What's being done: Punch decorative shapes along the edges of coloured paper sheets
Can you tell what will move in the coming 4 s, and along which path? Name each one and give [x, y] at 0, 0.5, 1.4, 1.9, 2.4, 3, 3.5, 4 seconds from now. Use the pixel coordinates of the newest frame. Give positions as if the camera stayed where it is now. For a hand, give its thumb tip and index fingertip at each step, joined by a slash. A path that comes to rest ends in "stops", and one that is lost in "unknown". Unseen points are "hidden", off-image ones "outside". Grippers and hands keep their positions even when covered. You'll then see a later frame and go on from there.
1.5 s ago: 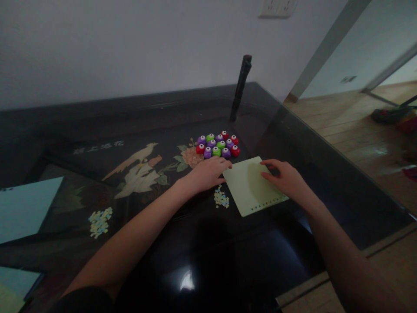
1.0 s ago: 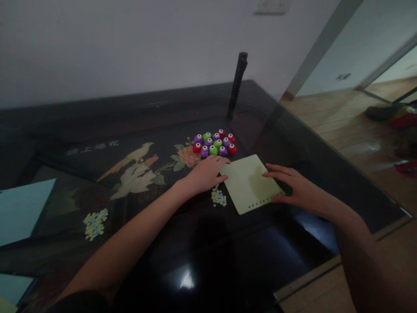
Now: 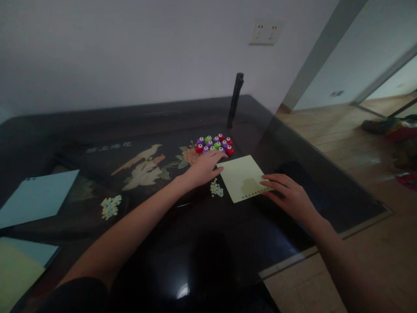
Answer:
left hand: [223, 167]/[228, 158] [197, 218]/[203, 217] [203, 253]/[197, 255] [201, 249]/[195, 254] stops
right hand: [264, 192]/[260, 184] [216, 227]/[224, 222] [205, 254]/[215, 246] [202, 263]/[214, 248] [203, 265]/[212, 248] [203, 261]/[212, 248] stops

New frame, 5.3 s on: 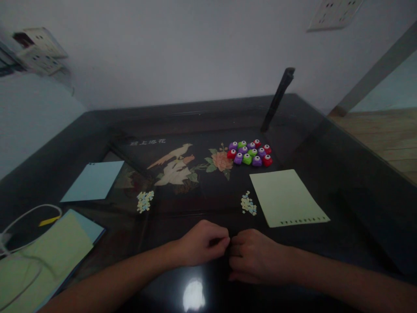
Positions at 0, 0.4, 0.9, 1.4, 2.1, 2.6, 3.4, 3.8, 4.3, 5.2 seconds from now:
small pile of punched paper confetti: [248, 204] [248, 204] [241, 203] [241, 203] hidden hidden [164, 198] [161, 200] [161, 199] hidden
left hand: [230, 243]/[217, 252] [234, 224]/[228, 241] [256, 179]/[251, 168] [255, 178]/[251, 169] [198, 174]/[199, 169] [175, 177]/[177, 171] [222, 179]/[227, 175] [186, 174]/[190, 172] [233, 185]/[238, 184] [167, 178]/[171, 178]
right hand: [230, 278]/[239, 271] [248, 281]/[259, 278] [248, 291]/[257, 285] [249, 296]/[258, 288] [249, 289]/[260, 286] [247, 286]/[260, 285] [250, 284]/[260, 285] stops

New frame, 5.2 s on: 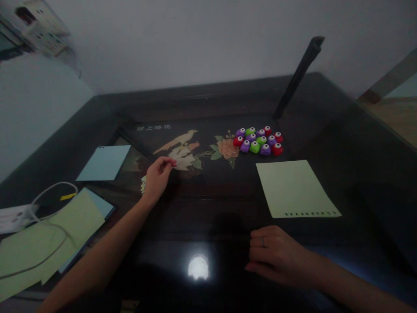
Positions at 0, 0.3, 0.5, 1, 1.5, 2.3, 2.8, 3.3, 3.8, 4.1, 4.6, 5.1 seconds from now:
stack of light green punched paper sheets: [294, 188] [294, 188] [294, 188] [294, 189] [253, 187] [230, 190] [229, 193] [228, 193] [231, 187] [228, 173] [230, 167] [230, 172]
left hand: [171, 163]/[175, 163] [176, 167]/[181, 167] [206, 182]/[214, 183] [260, 209]/[276, 200] [219, 207]/[236, 198] [211, 184]/[207, 168] [211, 185]/[210, 168] [211, 185]/[213, 167] [213, 180]/[209, 171] [214, 169]/[205, 160] [211, 170]/[211, 167] [213, 173]/[211, 166]
right hand: [247, 266]/[258, 269] [251, 259]/[260, 264] [282, 215]/[280, 219] [324, 189]/[319, 181] [285, 190]/[276, 183] [239, 177]/[235, 161] [239, 181]/[239, 167] [242, 182]/[238, 171] [245, 175]/[244, 158] [244, 173]/[238, 167] [243, 176]/[243, 157] [239, 179]/[236, 166]

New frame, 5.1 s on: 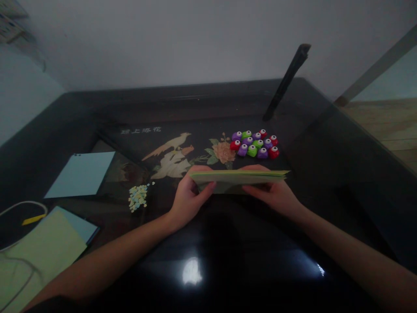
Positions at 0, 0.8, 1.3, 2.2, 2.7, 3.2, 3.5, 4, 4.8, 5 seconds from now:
stack of light green punched paper sheets: [233, 180] [231, 177] [233, 179] [233, 178] [235, 177] [233, 177] [232, 178] [233, 177] [234, 200] [231, 209]
left hand: [215, 182]/[212, 174] [213, 181]/[201, 161] [209, 181]/[219, 166] [209, 180]/[203, 153] [211, 182]/[210, 164] [211, 183]/[210, 170] [211, 184]/[209, 171] [211, 183]/[210, 170] [206, 181]/[211, 166] [204, 187]/[211, 180]
right hand: [243, 186]/[238, 173] [243, 187]/[239, 178] [244, 185]/[240, 179] [260, 178]/[257, 164] [257, 179]/[268, 145] [243, 183]/[241, 173] [242, 182]/[240, 173] [251, 179]/[248, 166] [246, 190]/[241, 175] [242, 197]/[236, 169]

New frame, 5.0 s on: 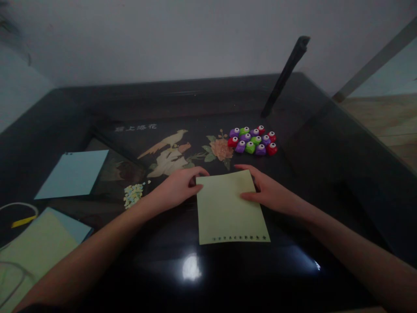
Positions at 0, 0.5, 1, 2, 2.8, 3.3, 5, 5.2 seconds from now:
bunch of red, purple and green craft punches: [252, 142] [252, 142] [252, 142] [222, 147] [213, 148] [218, 148] [218, 151] [217, 152]
left hand: [201, 185]/[209, 178] [199, 188]/[210, 183] [200, 189]/[210, 178] [222, 148]/[220, 133] [215, 134]/[219, 136] [211, 138]/[215, 136] [213, 137]/[220, 134] [213, 139]/[221, 135]
right hand: [241, 194]/[234, 167] [243, 191]/[234, 178] [245, 177]/[241, 164] [219, 138]/[215, 129] [208, 165]/[208, 147] [229, 159]/[222, 147] [221, 149]/[218, 134] unknown

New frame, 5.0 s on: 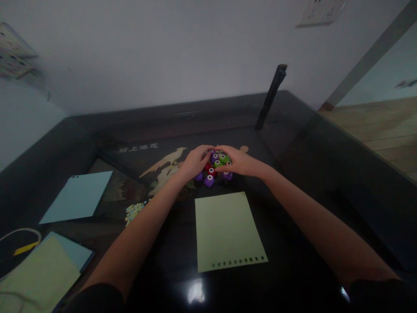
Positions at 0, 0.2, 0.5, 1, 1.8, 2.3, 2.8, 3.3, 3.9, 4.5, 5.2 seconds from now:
left hand: [209, 153]/[216, 150] [209, 155]/[216, 152] [209, 156]/[215, 154] [205, 157]/[212, 150] [208, 159]/[212, 149] [198, 184]/[208, 153] [198, 179]/[207, 150] [226, 170]/[236, 157] [200, 271]/[203, 278] [193, 237]/[171, 252] [194, 239]/[172, 255]

